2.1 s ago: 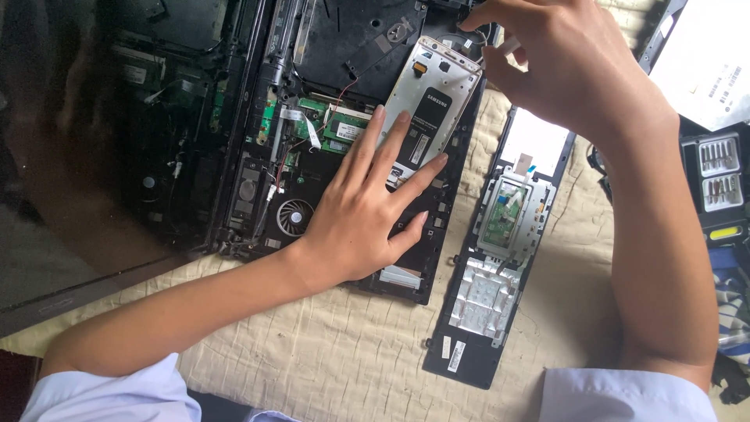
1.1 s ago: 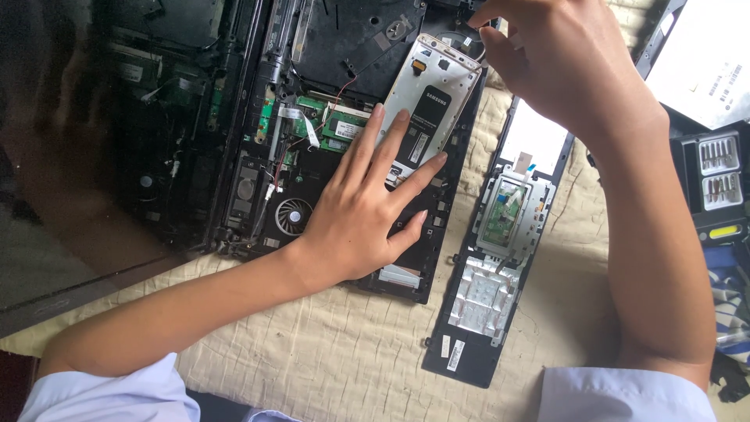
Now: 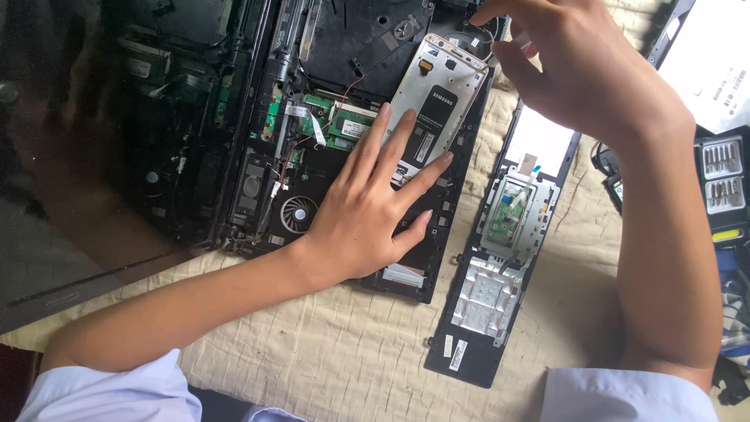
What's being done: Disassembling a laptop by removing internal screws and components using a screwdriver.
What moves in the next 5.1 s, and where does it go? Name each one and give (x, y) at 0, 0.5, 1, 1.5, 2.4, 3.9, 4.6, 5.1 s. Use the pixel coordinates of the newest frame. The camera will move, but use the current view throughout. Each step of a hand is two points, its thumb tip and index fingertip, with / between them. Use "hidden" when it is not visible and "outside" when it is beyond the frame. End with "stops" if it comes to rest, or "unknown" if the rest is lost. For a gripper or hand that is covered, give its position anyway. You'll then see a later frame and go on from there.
right hand: (513, 50)/(489, 19) (510, 55)/(490, 16) (503, 40)/(496, 31) (502, 39)/(495, 31) (505, 52)/(490, 21) (508, 55)/(488, 16) (508, 57)/(488, 19) (511, 63)/(487, 19)

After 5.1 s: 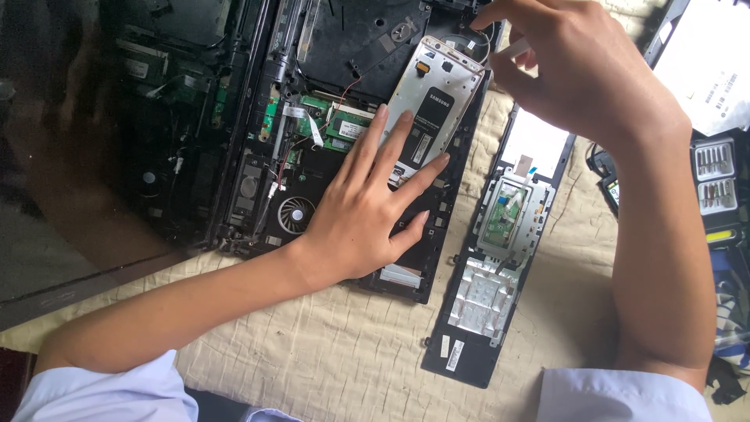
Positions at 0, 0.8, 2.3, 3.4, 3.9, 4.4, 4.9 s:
right hand: (509, 65)/(485, 21) (494, 48)/(492, 31) (504, 49)/(492, 29) (508, 50)/(493, 30) stops

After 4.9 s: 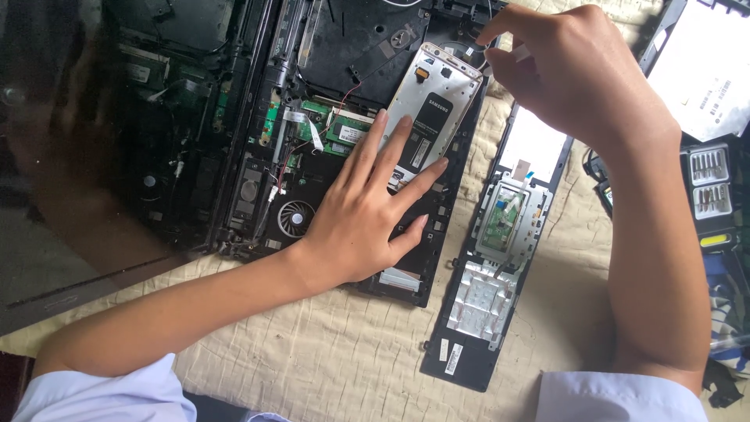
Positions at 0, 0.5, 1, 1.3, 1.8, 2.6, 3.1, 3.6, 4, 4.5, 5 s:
right hand: (506, 51)/(493, 37) (507, 51)/(493, 35) (510, 51)/(496, 35) (512, 52)/(498, 36) (512, 52)/(497, 37) (508, 50)/(489, 21) (497, 40)/(486, 27) (501, 45)/(493, 29) (508, 53)/(490, 22) (495, 40)/(491, 35) (509, 52)/(491, 21)

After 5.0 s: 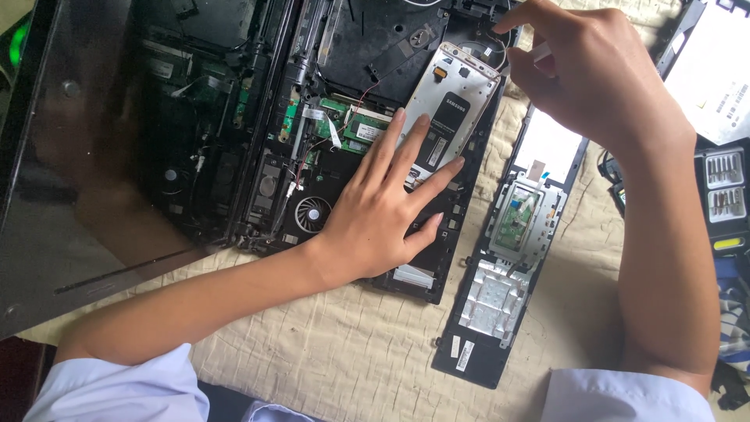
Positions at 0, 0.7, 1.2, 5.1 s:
left hand: (437, 215)/(461, 160) (438, 215)/(462, 160) (437, 215)/(462, 160) outside

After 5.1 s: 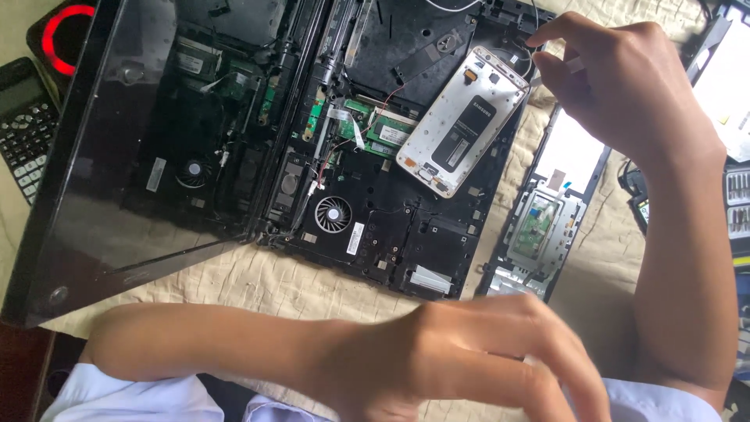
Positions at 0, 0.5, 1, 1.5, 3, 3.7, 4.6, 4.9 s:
opened silver Samsung phone: (463, 123) (463, 123) (463, 123) (463, 123) (462, 116) (465, 118) (449, 104) (448, 103)
right hand: (557, 55)/(542, 37) (552, 58)/(537, 40) (552, 58)/(540, 38) (542, 63)/(537, 37) (538, 53)/(535, 26) (541, 56)/(537, 29) (538, 61)/(532, 31) (538, 63)/(531, 33)

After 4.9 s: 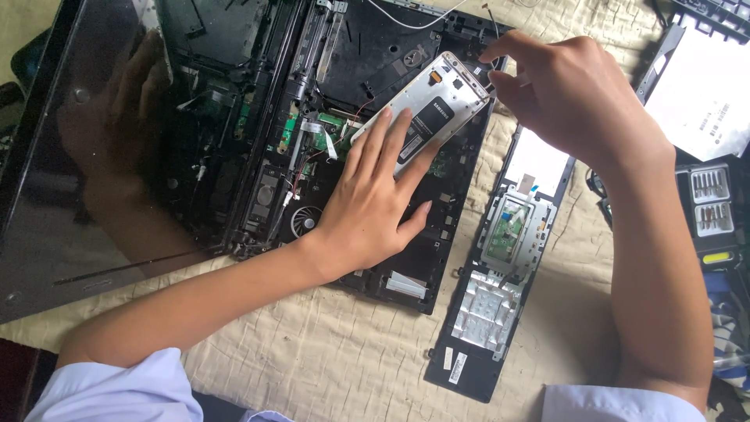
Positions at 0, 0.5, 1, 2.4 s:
right hand: (502, 76)/(494, 48) (505, 75)/(494, 46) (503, 76)/(495, 47) (515, 84)/(492, 49)

